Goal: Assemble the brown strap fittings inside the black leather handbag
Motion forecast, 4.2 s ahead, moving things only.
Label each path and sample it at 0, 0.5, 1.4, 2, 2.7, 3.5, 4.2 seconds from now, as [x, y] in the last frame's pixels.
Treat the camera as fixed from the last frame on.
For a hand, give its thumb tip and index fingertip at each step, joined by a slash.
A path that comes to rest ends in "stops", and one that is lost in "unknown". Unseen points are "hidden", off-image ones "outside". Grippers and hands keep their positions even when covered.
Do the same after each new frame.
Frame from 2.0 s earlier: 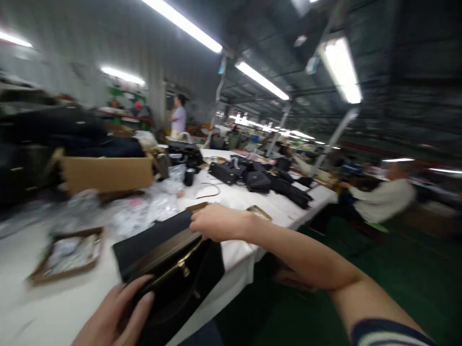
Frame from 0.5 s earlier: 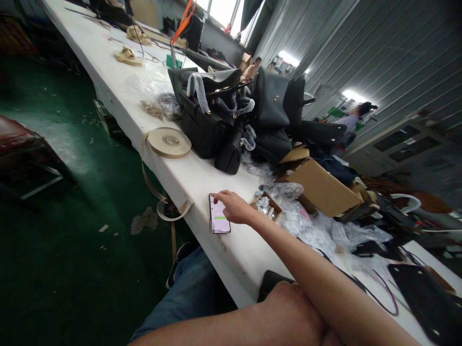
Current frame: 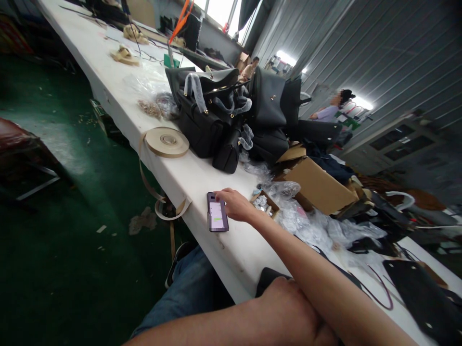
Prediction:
black leather handbag with brown trim and gold zipper: [321, 303] [335, 312] [355, 325] [364, 338] outside outside outside
left hand: [345, 335]/[344, 314] [341, 333]/[333, 316] [369, 345]/[336, 315] outside/[325, 308] outside/[334, 302] [338, 327]/[334, 309] [336, 329]/[332, 298]
right hand: [228, 205]/[215, 202] [236, 206]/[225, 203] [351, 331]/[336, 318] outside/[340, 331] [352, 341]/[343, 345] [356, 339]/[347, 325] [342, 330]/[332, 310]

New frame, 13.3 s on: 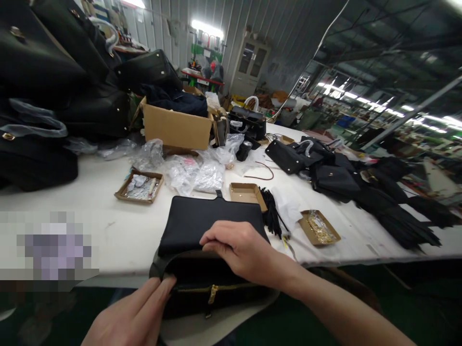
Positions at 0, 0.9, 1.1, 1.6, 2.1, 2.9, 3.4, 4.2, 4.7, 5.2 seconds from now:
black leather handbag with brown trim and gold zipper: [213, 261] [214, 255] [215, 253] [217, 252] [218, 256] [215, 252] [203, 244] stops
right hand: [209, 243]/[201, 252] [193, 271]/[182, 277] [193, 265]/[177, 272] [187, 273]/[183, 277] [190, 284]/[181, 293] [170, 315]/[165, 326] [172, 273]/[166, 275] [174, 268]/[171, 266] [180, 266]/[181, 251] [176, 267]/[177, 265]

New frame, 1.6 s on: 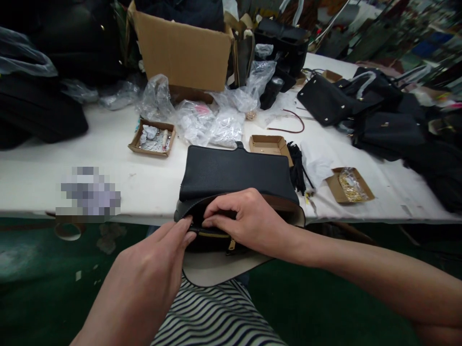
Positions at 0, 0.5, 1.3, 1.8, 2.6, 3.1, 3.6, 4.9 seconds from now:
black leather handbag with brown trim and gold zipper: [238, 204] [240, 208] [236, 203] [224, 195] [222, 197] [226, 196] [223, 197] [222, 198]
right hand: [207, 221]/[204, 224] [211, 230]/[203, 237] [195, 253]/[191, 261] [192, 220]/[186, 222] [195, 216]/[191, 214] [200, 214]/[199, 201] [196, 215]/[197, 214] [195, 212]/[200, 217]

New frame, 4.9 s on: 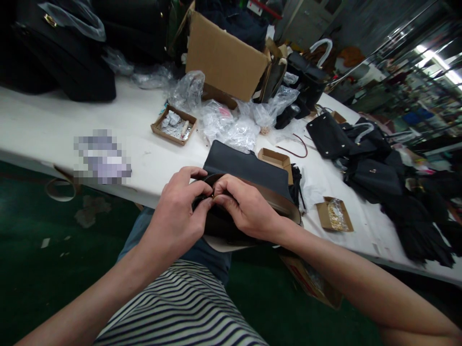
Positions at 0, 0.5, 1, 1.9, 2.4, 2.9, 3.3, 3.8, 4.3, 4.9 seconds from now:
black leather handbag with brown trim and gold zipper: [244, 190] [243, 190] [243, 190] [242, 188] [243, 189] [239, 192] [235, 193] [233, 194] [229, 190] [230, 190]
left hand: [210, 197]/[215, 199] [211, 197]/[215, 199] [211, 199]/[215, 202] [206, 202]/[209, 202] [197, 205]/[202, 191] [201, 199]/[207, 209] [198, 201]/[209, 204] [197, 202]/[210, 200] [193, 203]/[208, 196] [189, 201]/[207, 201]
right hand: [218, 196]/[221, 202] [218, 196]/[224, 202] [214, 196]/[221, 201] [216, 204]/[214, 205] [216, 208]/[208, 203] [214, 211]/[208, 218] [214, 205]/[211, 207] [210, 201]/[209, 203] [211, 198]/[204, 203] [213, 196]/[202, 201]

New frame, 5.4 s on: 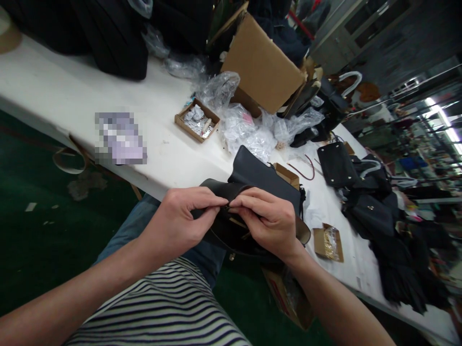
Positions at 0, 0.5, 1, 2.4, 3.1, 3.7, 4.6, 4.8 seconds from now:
black leather handbag with brown trim and gold zipper: [258, 206] [257, 205] [253, 205] [238, 202] [239, 203] [241, 204] [240, 211] [241, 211]
left hand: [221, 206]/[238, 205] [216, 210]/[238, 211] [212, 223]/[236, 213] [207, 224]/[221, 216] [214, 208]/[227, 209] [217, 209]/[229, 210] [214, 216]/[224, 212] [215, 214]/[223, 213]
right hand: [237, 206]/[228, 209] [240, 209]/[229, 212] [240, 213]/[231, 214] [233, 214]/[222, 217] [238, 202]/[232, 205] [227, 223]/[224, 211] [229, 216]/[221, 211] [231, 213]/[221, 210]

